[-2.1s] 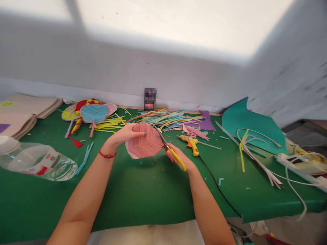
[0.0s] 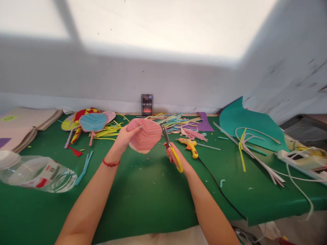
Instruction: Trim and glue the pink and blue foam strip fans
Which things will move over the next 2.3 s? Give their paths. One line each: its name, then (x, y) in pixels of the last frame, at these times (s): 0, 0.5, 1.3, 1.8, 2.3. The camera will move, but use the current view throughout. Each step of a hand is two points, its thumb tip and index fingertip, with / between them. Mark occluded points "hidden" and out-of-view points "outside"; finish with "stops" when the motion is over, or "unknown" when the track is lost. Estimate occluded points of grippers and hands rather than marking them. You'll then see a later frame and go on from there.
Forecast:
pink foam strip fan: (145, 135) (149, 131) (157, 135) stops
left hand: (142, 128)/(141, 125) (141, 125)/(141, 123) (156, 136)/(155, 130) stops

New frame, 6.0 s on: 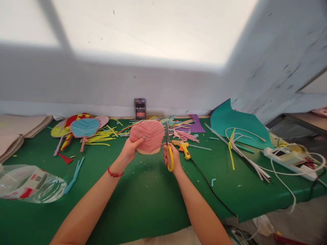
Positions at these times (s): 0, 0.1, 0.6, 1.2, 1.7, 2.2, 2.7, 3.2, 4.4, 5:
pink foam strip fan: (148, 137) (147, 139) (154, 144) (151, 148) (149, 149) (150, 150) (149, 150) (149, 153) (131, 135) (121, 125)
yellow and red scissors: (169, 145) (169, 145) (174, 143) (169, 146) (168, 147) (167, 146) (167, 146) (172, 144) (178, 143) (176, 144)
left hand: (145, 138)/(143, 133) (145, 139)/(144, 135) (131, 130)/(146, 130) (145, 139)/(145, 136) (147, 142)/(147, 138) (145, 140)/(145, 139) (146, 142)/(146, 136) (148, 145)/(147, 142) (129, 130)/(129, 134) (115, 124)/(116, 126)
right hand: (164, 145)/(163, 146) (164, 144)/(164, 145) (162, 145)/(168, 150) (159, 147)/(165, 149) (157, 150)/(161, 147) (157, 151)/(161, 147) (157, 150)/(161, 147) (161, 146)/(165, 143) (168, 142)/(171, 140) (169, 141)/(167, 142)

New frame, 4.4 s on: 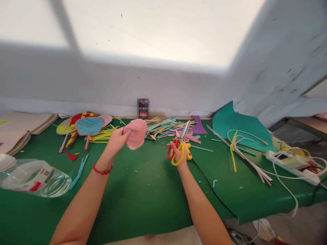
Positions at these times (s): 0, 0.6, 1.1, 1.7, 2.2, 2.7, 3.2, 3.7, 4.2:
pink foam strip fan: (135, 134) (126, 124) (125, 122) (131, 127) (155, 143) (134, 126) (157, 143) (160, 142) (160, 147)
yellow and red scissors: (181, 143) (179, 144) (157, 178) (175, 151) (185, 143) (182, 143) stops
left hand: (134, 129)/(133, 133) (120, 123)/(121, 124) (115, 121)/(118, 120) (133, 129)/(133, 130) (154, 137)/(151, 139) (134, 130)/(134, 129) (151, 137)/(152, 135) (148, 135)/(152, 135) (142, 133)/(154, 140)
right hand: (171, 142)/(173, 141) (173, 141)/(170, 142) (157, 186)/(155, 179) (173, 153)/(170, 154) (184, 142)/(177, 144) (179, 140)/(175, 142) (170, 143)/(171, 139) (168, 143)/(174, 139) (170, 143)/(176, 139)

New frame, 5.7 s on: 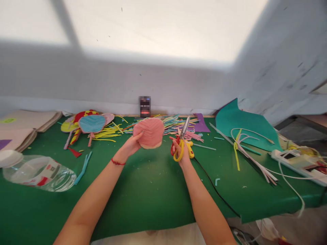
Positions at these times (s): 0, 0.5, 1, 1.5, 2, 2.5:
pink foam strip fan: (149, 133) (136, 127) (139, 130) (138, 128) (156, 133) (160, 147)
yellow and red scissors: (181, 140) (176, 142) (172, 144) (178, 153) (173, 140) (173, 142)
left hand: (144, 133)/(148, 130) (128, 125)/(135, 121) (129, 126)/(137, 124) (128, 124)/(136, 121) (147, 131)/(153, 127) (162, 143)/(158, 135)
right hand: (173, 140)/(176, 137) (168, 143)/(171, 138) (165, 149)/(167, 141) (174, 160)/(171, 150) (165, 139)/(170, 137) (164, 144)/(166, 136)

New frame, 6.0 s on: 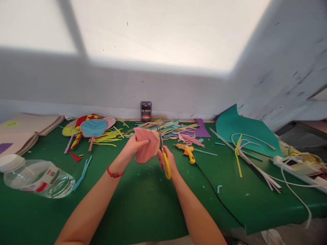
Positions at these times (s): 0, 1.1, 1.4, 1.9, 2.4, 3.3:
pink foam strip fan: (147, 145) (146, 145) (149, 154) (151, 149) stops
yellow and red scissors: hidden (164, 151) (171, 148) (176, 147) (176, 147) (179, 146)
left hand: (151, 140)/(148, 135) (151, 141)/(149, 136) (155, 154)/(157, 146) (150, 143)/(148, 139) (149, 142)/(147, 139) (151, 145)/(151, 145)

